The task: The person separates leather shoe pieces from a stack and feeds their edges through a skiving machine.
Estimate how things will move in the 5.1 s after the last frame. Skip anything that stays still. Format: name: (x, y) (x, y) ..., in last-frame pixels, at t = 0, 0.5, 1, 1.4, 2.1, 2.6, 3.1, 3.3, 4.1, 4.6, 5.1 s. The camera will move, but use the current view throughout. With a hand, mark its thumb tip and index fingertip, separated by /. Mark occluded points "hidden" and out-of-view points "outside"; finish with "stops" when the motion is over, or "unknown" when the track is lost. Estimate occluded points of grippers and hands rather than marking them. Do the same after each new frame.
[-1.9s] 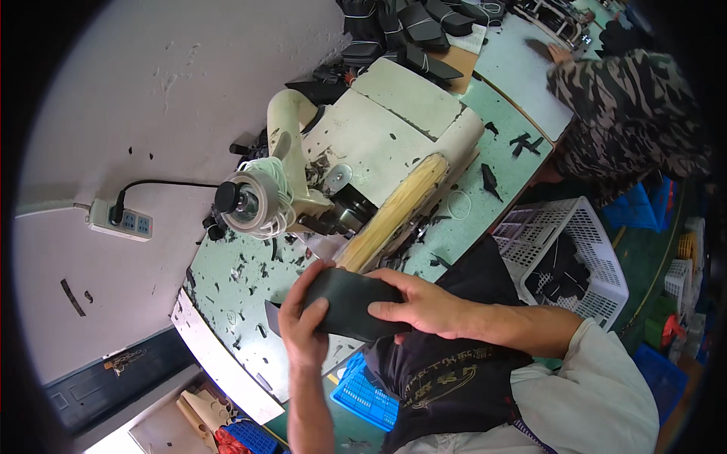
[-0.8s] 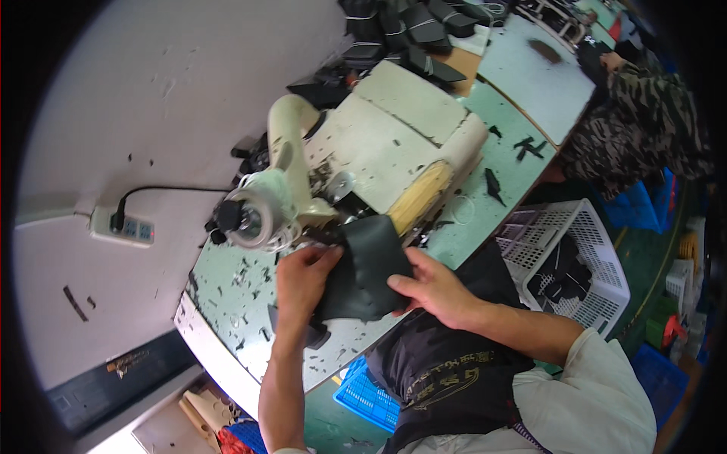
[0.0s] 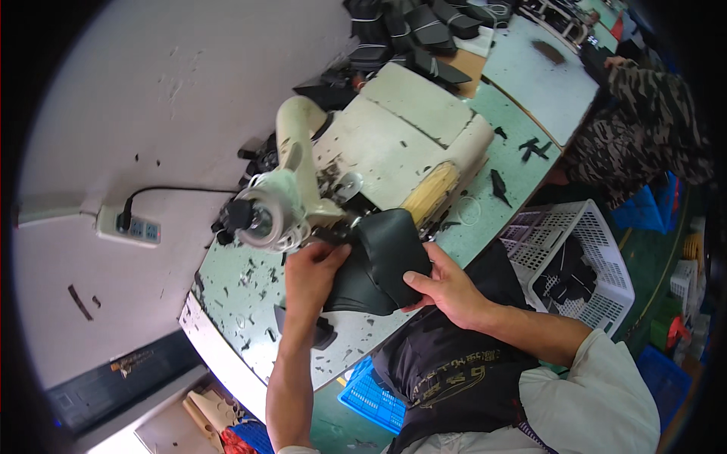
stack of black leather shoe pieces: (377, 263) (378, 263) (379, 262) (383, 259) (374, 230) (385, 214) (377, 235) (374, 244) (360, 282) (365, 277) (370, 269)
left hand: (343, 257)/(336, 250) (339, 262)/(339, 259) (341, 260)/(334, 251) (341, 260)/(334, 255) (329, 259)/(325, 251) (335, 256)/(334, 249) (371, 334)/(342, 290) (372, 340)/(341, 298) (343, 255)/(341, 249) (339, 255)/(338, 252) (335, 255)/(338, 250)
right hand: (405, 276)/(400, 249) (407, 276)/(403, 246) (407, 276)/(402, 243) (410, 273)/(404, 242) (385, 259)/(386, 235) (381, 262)/(379, 231) (387, 364)/(376, 336) (407, 377)/(398, 355) (374, 280)/(361, 280) (382, 280)/(368, 279) (389, 277)/(381, 257)

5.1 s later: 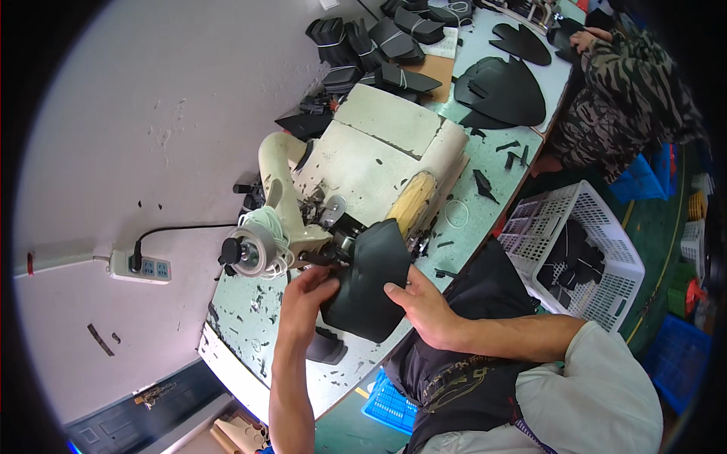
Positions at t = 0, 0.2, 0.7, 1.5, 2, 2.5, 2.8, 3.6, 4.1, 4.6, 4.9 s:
stack of black leather shoe pieces: (368, 281) (365, 293) (372, 281) (375, 276) (380, 275) (380, 279) (390, 269) (346, 322) (339, 295) (338, 293) (328, 310)
left hand: (334, 273)/(337, 267) (337, 272)/(333, 270) (338, 272)/(335, 268) (335, 275)/(333, 268) (339, 283)/(337, 278) (339, 278)/(334, 275) (334, 281)/(338, 277) (360, 301)/(361, 284) (341, 285)/(348, 269) (348, 278)/(348, 269) (344, 283)/(344, 276)
right hand: (386, 288)/(378, 269) (383, 296)/(377, 274) (390, 288)/(387, 261) (391, 287)/(386, 267) (398, 293)/(391, 271) (398, 304)/(388, 276) (408, 292)/(395, 261) (369, 285)/(373, 283) (385, 239)/(359, 222) (398, 237)/(383, 236) (411, 228)/(391, 225)

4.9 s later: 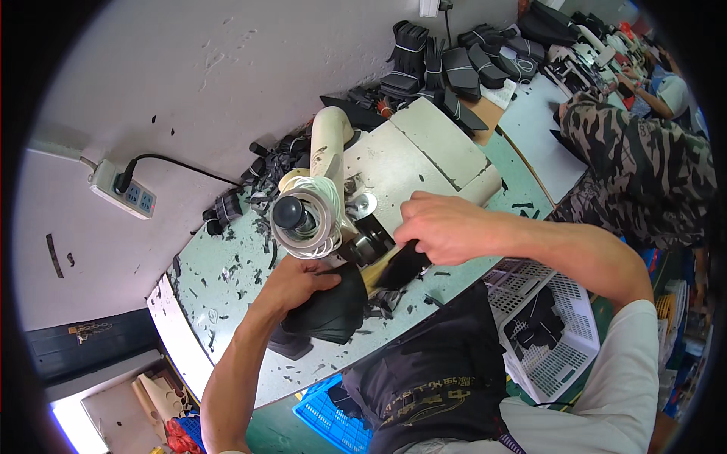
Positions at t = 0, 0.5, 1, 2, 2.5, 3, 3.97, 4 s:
stack of black leather shoe pieces: (335, 306) (343, 299) (366, 289) (393, 260) (406, 263) (403, 268) (431, 185) (431, 185)
left hand: (342, 282)/(341, 275) (339, 278)/(340, 273) (345, 284)/(344, 273) (338, 286)/(338, 278) (332, 284)/(330, 276) (339, 274)/(335, 271) (284, 354)/(288, 353) (285, 352)/(289, 352)
right hand: (426, 249)/(408, 241) (418, 246)/(396, 242) (411, 248)/(392, 240) (426, 249)/(403, 243) (435, 246)/(404, 243) (430, 248)/(400, 243) (458, 187)/(455, 165) (442, 224)/(434, 207)

